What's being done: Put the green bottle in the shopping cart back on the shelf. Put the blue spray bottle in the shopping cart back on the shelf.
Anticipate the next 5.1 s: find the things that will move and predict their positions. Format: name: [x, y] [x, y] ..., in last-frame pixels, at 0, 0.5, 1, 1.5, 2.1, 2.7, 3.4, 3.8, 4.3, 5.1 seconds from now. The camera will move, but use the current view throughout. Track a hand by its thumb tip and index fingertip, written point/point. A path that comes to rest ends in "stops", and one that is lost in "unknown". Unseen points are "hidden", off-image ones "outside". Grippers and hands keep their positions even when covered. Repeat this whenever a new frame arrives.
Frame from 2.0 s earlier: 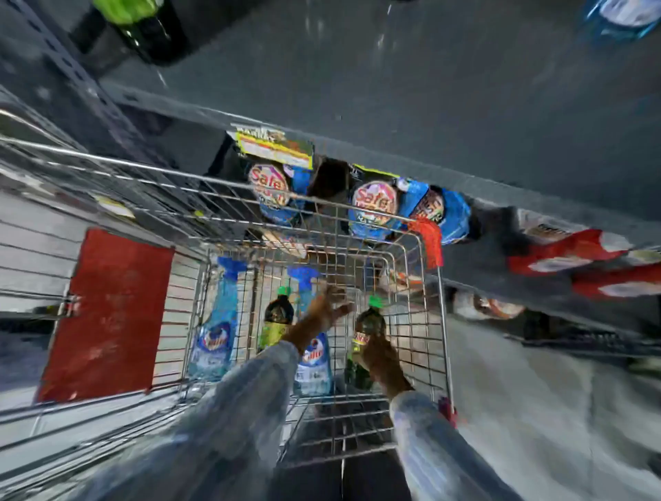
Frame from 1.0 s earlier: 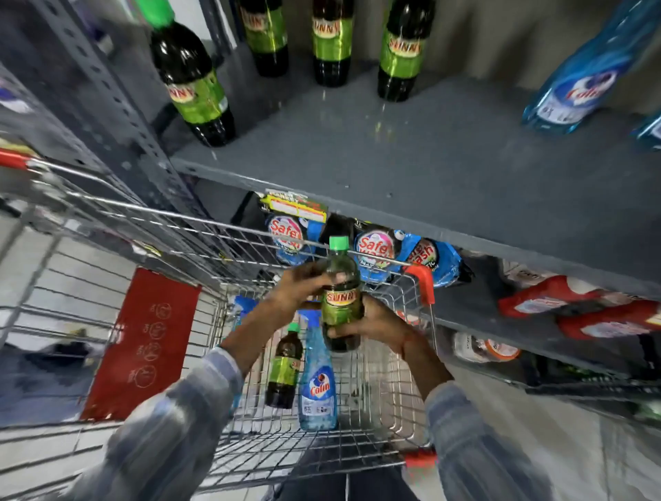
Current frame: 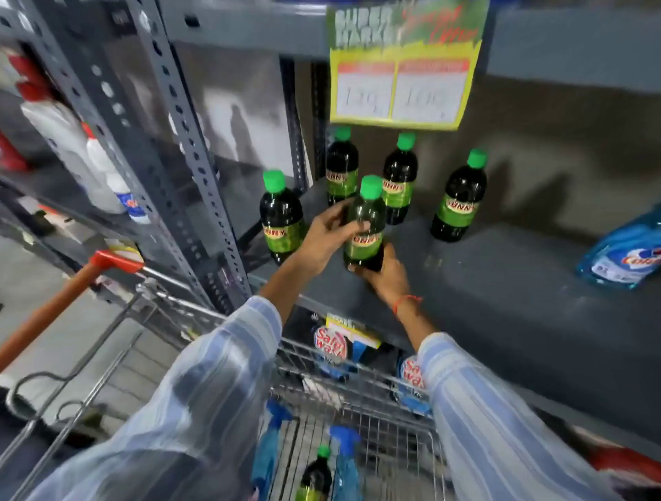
dark green Sunny bottle: [316, 479] [316, 479] [305, 499] [310, 433] [426, 248] [444, 243] stops
blue Colin spray bottle: [346, 470] [346, 470] [346, 470] [346, 470] [346, 470] [346, 470] outside [360, 471] outside outside
left hand: [365, 232]/[360, 206] [325, 429]/[309, 435] [326, 482]/[311, 468] [321, 411]/[317, 395] [443, 256]/[428, 222] [431, 292]/[418, 277] outside [359, 487]/[353, 455] outside outside
right hand: [350, 266]/[374, 241] [327, 460]/[331, 453] outside [307, 481]/[316, 452] [405, 293]/[427, 261] [435, 307]/[465, 286] outside outside/[378, 485] outside outside

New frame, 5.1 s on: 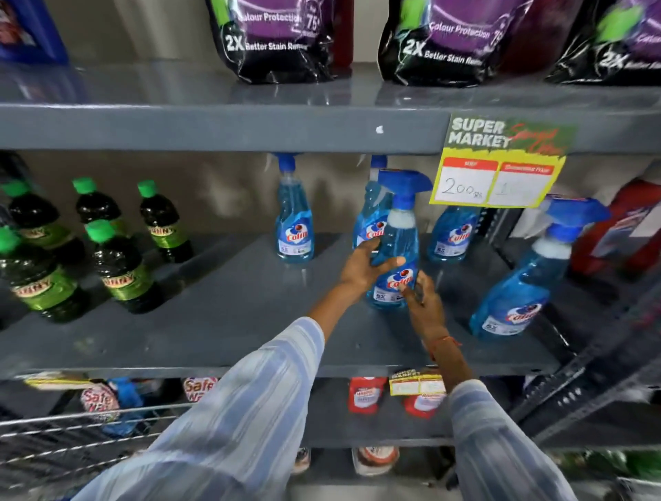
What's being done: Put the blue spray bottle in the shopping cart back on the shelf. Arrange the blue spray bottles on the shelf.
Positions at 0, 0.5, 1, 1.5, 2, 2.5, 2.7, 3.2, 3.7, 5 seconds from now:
blue Colin spray bottle: [396, 248] [396, 250] [396, 250] [396, 250] [396, 250] [396, 250] [396, 250] [396, 250] [396, 250] [397, 275]
blue Colin spray bottle: outside outside outside outside outside [37, 433] [155, 346] [291, 263] [286, 255] [286, 255]
left hand: [401, 266]/[392, 246] [190, 335]/[185, 322] outside outside outside [64, 445]/[73, 423] [163, 363]/[169, 341] [290, 272]/[287, 261] [288, 265]/[252, 234] [391, 336]/[380, 307]
right hand: [401, 288]/[414, 272] [221, 353]/[231, 321] outside outside outside [109, 474]/[124, 434] [204, 416]/[217, 381] [300, 314]/[312, 293] [316, 295]/[335, 274] [398, 338]/[406, 317]

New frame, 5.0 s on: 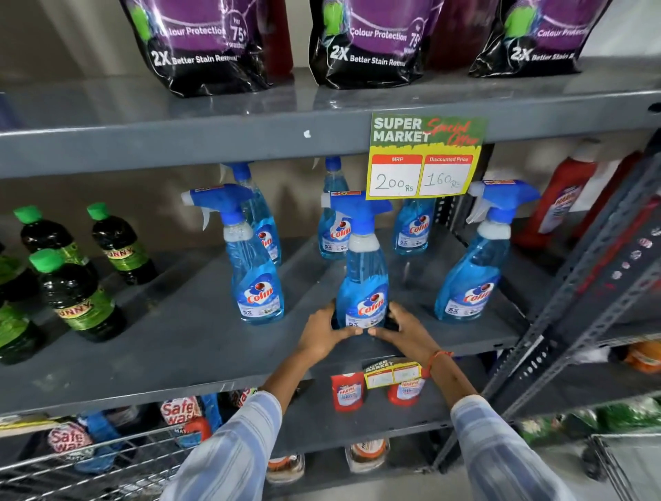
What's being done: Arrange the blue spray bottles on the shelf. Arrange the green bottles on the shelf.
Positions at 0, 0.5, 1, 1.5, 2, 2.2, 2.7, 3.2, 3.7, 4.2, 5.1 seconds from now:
dark green Sunny bottle: [78, 297] [78, 297] [78, 297] [78, 297] [78, 297] [78, 297] [78, 297] [78, 297] [78, 297] [95, 295] [88, 317]
blue Colin spray bottle: [249, 264] [249, 264] [249, 264] [254, 262] [261, 280] [262, 281] [260, 282] [257, 281] [253, 290] stops
left hand: [362, 330]/[349, 304] [361, 332]/[348, 305] [360, 337]/[343, 301] [260, 330]/[233, 291] [256, 345]/[249, 322] [253, 346]/[246, 321] [252, 346]/[246, 321] [251, 346]/[243, 321] [151, 346]/[131, 332] [93, 348]/[86, 318] [65, 366]/[64, 342]
right hand: [369, 331]/[375, 309] [367, 331]/[371, 309] [367, 330]/[378, 299] [263, 321]/[280, 290] [270, 344]/[281, 318] [267, 348]/[279, 318] [266, 349]/[280, 322] [265, 350]/[278, 324] [174, 358]/[202, 331] [117, 333]/[134, 306] [82, 369]/[106, 331]

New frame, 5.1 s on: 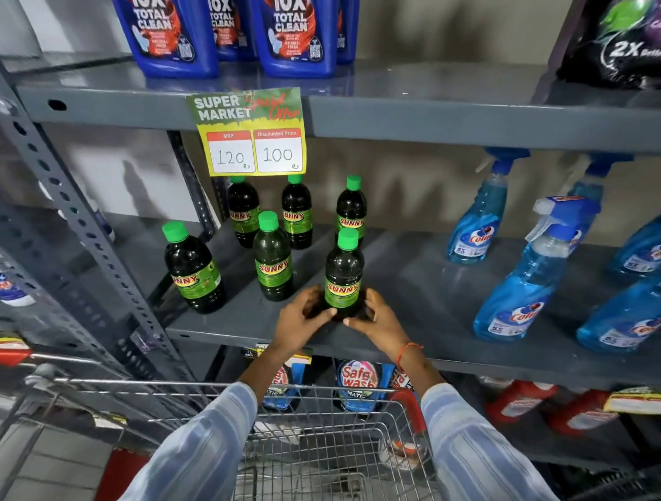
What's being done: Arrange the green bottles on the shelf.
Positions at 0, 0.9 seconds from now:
green Sunny bottle: [273, 258] [273, 273]
left hand: [332, 314]/[323, 293] [276, 311]/[258, 282]
right hand: [346, 321]/[355, 291] [288, 313]/[295, 293]

